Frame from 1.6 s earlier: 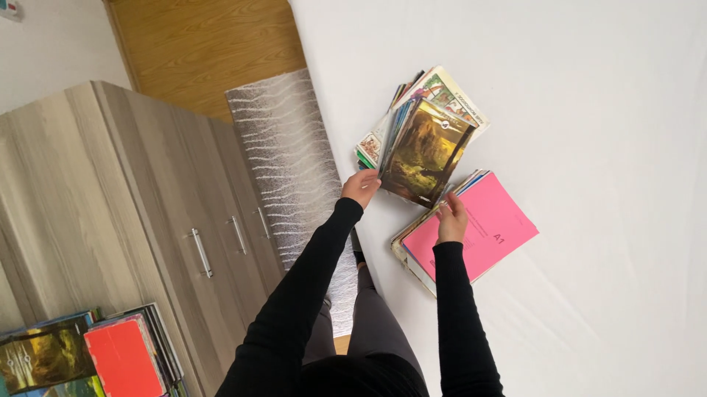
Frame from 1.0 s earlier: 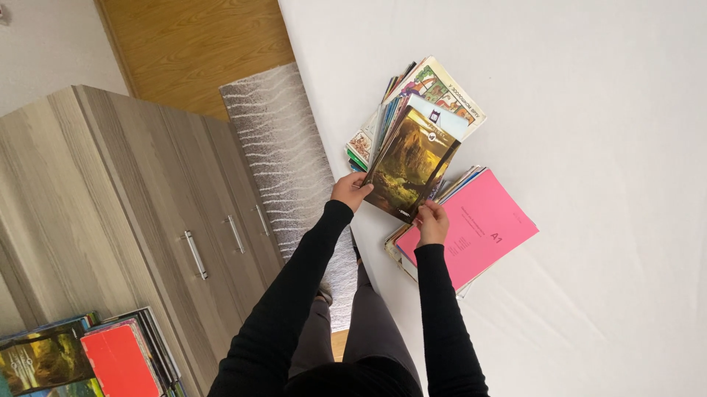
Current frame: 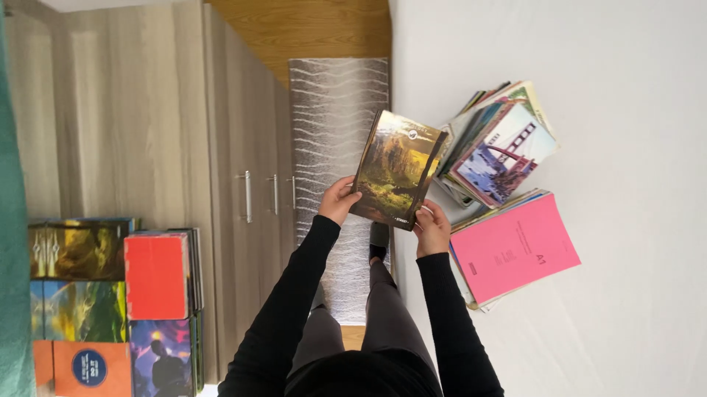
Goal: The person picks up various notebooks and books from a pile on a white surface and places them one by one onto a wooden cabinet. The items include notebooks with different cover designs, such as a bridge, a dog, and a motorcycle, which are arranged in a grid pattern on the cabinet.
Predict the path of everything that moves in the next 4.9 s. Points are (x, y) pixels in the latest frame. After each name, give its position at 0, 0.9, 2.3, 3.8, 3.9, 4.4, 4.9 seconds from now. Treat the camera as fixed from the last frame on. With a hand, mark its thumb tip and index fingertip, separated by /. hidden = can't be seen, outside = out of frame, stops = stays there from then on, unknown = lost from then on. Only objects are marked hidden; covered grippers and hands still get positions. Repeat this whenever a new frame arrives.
dark golden landscape notebook: (398, 169) (254, 222) (193, 245) (160, 268) stops
Golden Gate Bridge notebook: (506, 154) (506, 154) (506, 154) (506, 154) (506, 154) (506, 154) (495, 127)
left hand: (359, 193)/(357, 176) (243, 245)/(239, 231) (181, 281)/(180, 276) (303, 213)/(307, 209) (323, 207)/(327, 203) (413, 176)/(414, 173) (445, 155)/(444, 143)
right hand: (420, 212)/(422, 200) (302, 247)/(303, 235) (249, 258)/(252, 245) (359, 226)/(362, 220) (385, 222)/(387, 217) (474, 203)/(478, 195) (490, 175)/(502, 169)

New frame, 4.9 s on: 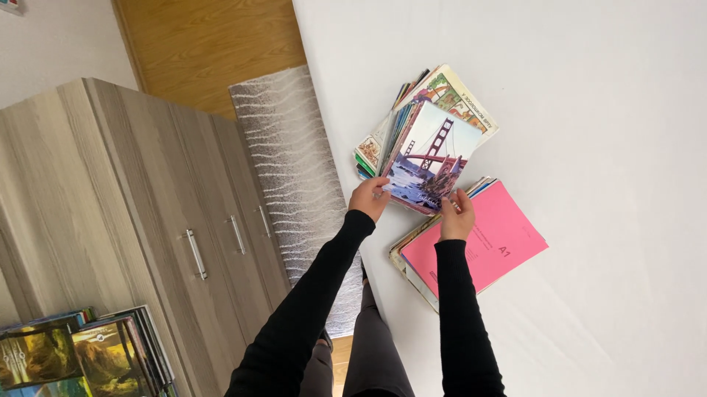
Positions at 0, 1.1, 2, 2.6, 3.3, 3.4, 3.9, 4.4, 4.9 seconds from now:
Golden Gate Bridge notebook: (433, 158) (383, 215) (231, 345) outside outside outside outside outside outside
left hand: (389, 193)/(387, 180) (347, 227)/(346, 214) (249, 314)/(245, 299) (207, 368)/(200, 357) (202, 390)/(194, 381) (202, 392)/(193, 383) outside outside (181, 390)/(180, 382)
right hand: (445, 200)/(458, 190) (409, 245)/(412, 233) (299, 328)/(300, 318) (250, 368)/(250, 359) (234, 384)/(234, 376) (235, 382)/(235, 374) (238, 374)/(239, 368) (238, 372)/(240, 368) (229, 381)/(228, 376)

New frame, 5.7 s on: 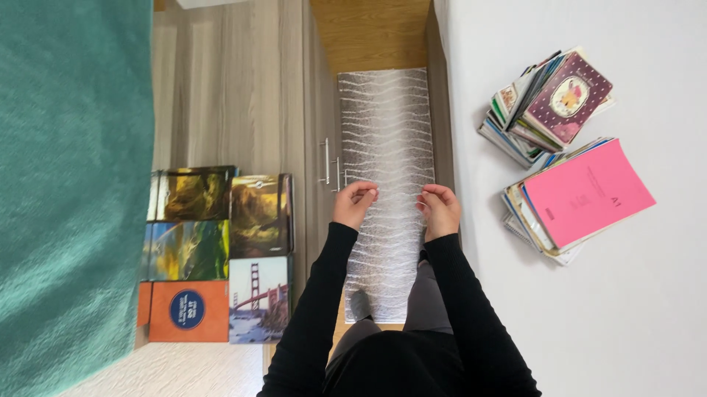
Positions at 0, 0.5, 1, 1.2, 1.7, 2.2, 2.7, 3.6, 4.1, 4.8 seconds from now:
purple polka-dot notebook: (569, 97) (569, 97) (537, 97) (530, 103) (528, 106) (516, 122) (456, 134) (279, 210) (255, 218) (254, 218)
left hand: (373, 192)/(375, 187) (445, 155)/(447, 153) (478, 136)/(478, 130) (478, 136)/(472, 125) (477, 136)/(475, 128) (465, 150)/(467, 143) (408, 168)/(410, 158) (275, 241)/(268, 230) (252, 248)/(246, 238) (245, 244)/(238, 237)
right hand: (425, 193)/(428, 188) (497, 166)/(500, 163) (526, 160)/(529, 154) (519, 160)/(524, 155) (510, 164)/(516, 161) (508, 173)/(509, 170) (468, 178)/(467, 171) (327, 223)/(326, 215) (308, 228)/(310, 221) (309, 223)/(313, 219)

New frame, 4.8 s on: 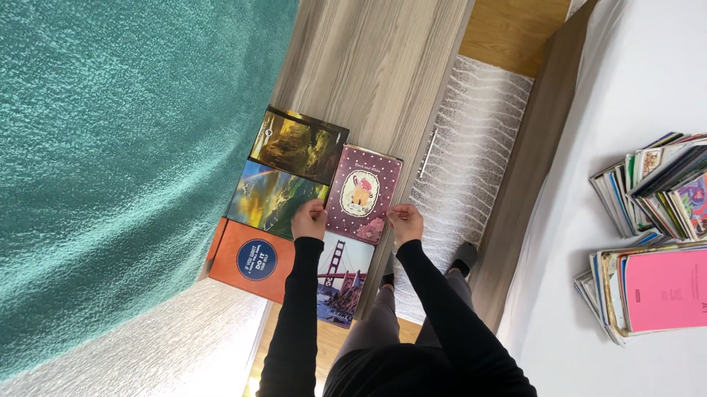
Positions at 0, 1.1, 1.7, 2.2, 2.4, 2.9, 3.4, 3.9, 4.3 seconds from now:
colorful graffiti notebook: (695, 206) (695, 206) (695, 206) (658, 189) (661, 189) (657, 189) (639, 176) (549, 168) (465, 181)
left hand: (324, 211)/(320, 201) (519, 175)/(522, 172) (629, 188)/(628, 185) (614, 190)/(608, 179) (614, 187)/(608, 176) (602, 188)/(607, 179) (570, 188)/(572, 177) (488, 189)/(489, 175) (415, 200)/(413, 185)
right hand: (389, 212)/(394, 209) (561, 194)/(563, 190) (648, 225)/(652, 221) (629, 226)/(633, 222) (627, 225)/(631, 220) (628, 224)/(628, 220) (626, 217)/(630, 209) (558, 203)/(557, 197) (486, 202)/(485, 196)

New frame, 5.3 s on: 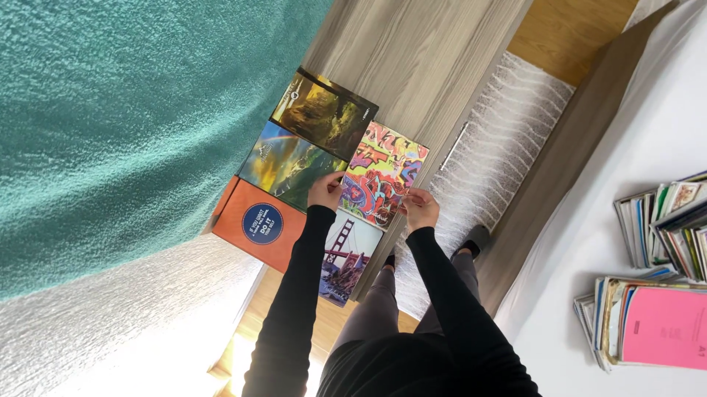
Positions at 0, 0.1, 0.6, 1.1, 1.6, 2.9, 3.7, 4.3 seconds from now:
colorful graffiti notebook: outside outside outside outside outside (673, 213) (684, 218) (667, 224)
left hand: (341, 187)/(342, 173) (341, 187)/(343, 173) (340, 186)/(340, 173) (382, 173)/(383, 166) (498, 173)/(501, 171) (623, 208)/(620, 196) (616, 213)/(614, 202) (613, 211)/(619, 206)
right hand: (404, 198)/(409, 191) (405, 196)/(409, 191) (404, 196)/(408, 195) (452, 194)/(453, 190) (545, 205)/(548, 202) (619, 250)/(625, 246) (631, 251)/(641, 250) (622, 252)/(627, 251)

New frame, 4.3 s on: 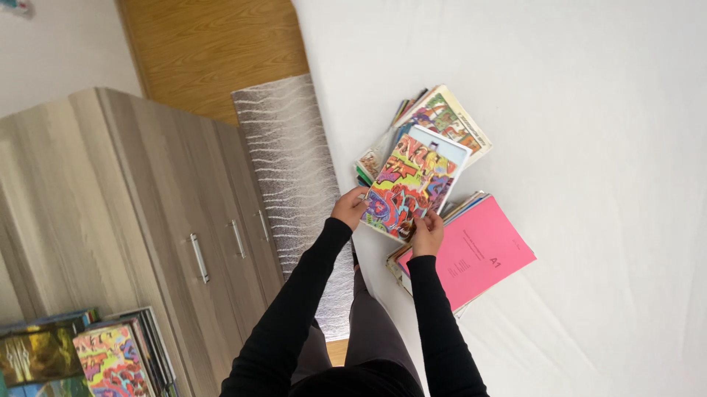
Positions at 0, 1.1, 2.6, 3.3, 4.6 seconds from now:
colorful graffiti notebook: (407, 189) (215, 320) outside outside outside
left hand: (368, 203)/(372, 193) (241, 291)/(239, 277) (180, 391)/(173, 386) outside (240, 287)/(246, 280)
right hand: (419, 217)/(427, 210) (292, 284)/(290, 277) (223, 354)/(226, 349) (228, 345)/(229, 342) (304, 273)/(302, 269)

